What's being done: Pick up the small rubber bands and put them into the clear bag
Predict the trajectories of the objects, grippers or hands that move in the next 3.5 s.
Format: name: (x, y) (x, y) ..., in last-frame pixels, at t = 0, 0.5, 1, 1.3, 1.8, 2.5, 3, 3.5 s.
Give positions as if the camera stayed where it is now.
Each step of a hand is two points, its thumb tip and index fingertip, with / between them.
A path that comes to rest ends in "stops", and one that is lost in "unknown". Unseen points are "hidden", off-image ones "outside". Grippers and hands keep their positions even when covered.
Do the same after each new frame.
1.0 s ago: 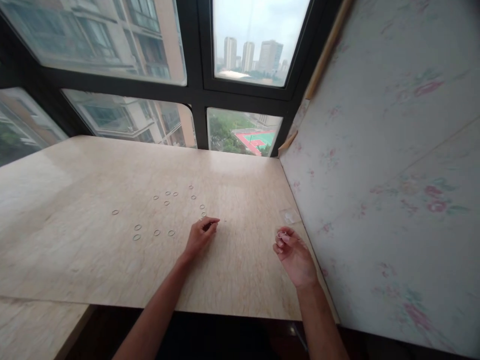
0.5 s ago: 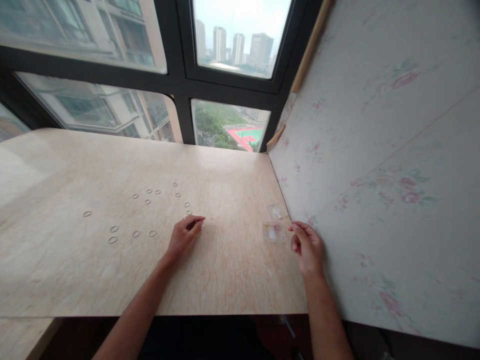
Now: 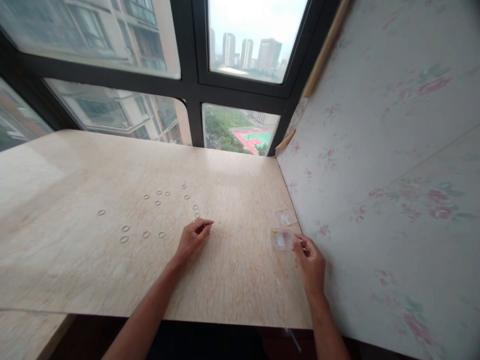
small rubber band: (159, 193) (159, 193) (159, 193) (156, 193) (156, 192) (233, 224) (276, 235) (276, 237)
left hand: (210, 226)/(214, 224) (207, 229)/(213, 229) (146, 204)/(153, 202) (155, 195)/(158, 192) (157, 190)/(159, 193) (231, 222)/(236, 225) (276, 238)/(279, 241) (275, 238)/(280, 239)
right hand: (296, 240)/(294, 236) (263, 258)/(261, 253) (262, 261)/(261, 256) (262, 261)/(262, 258) unknown

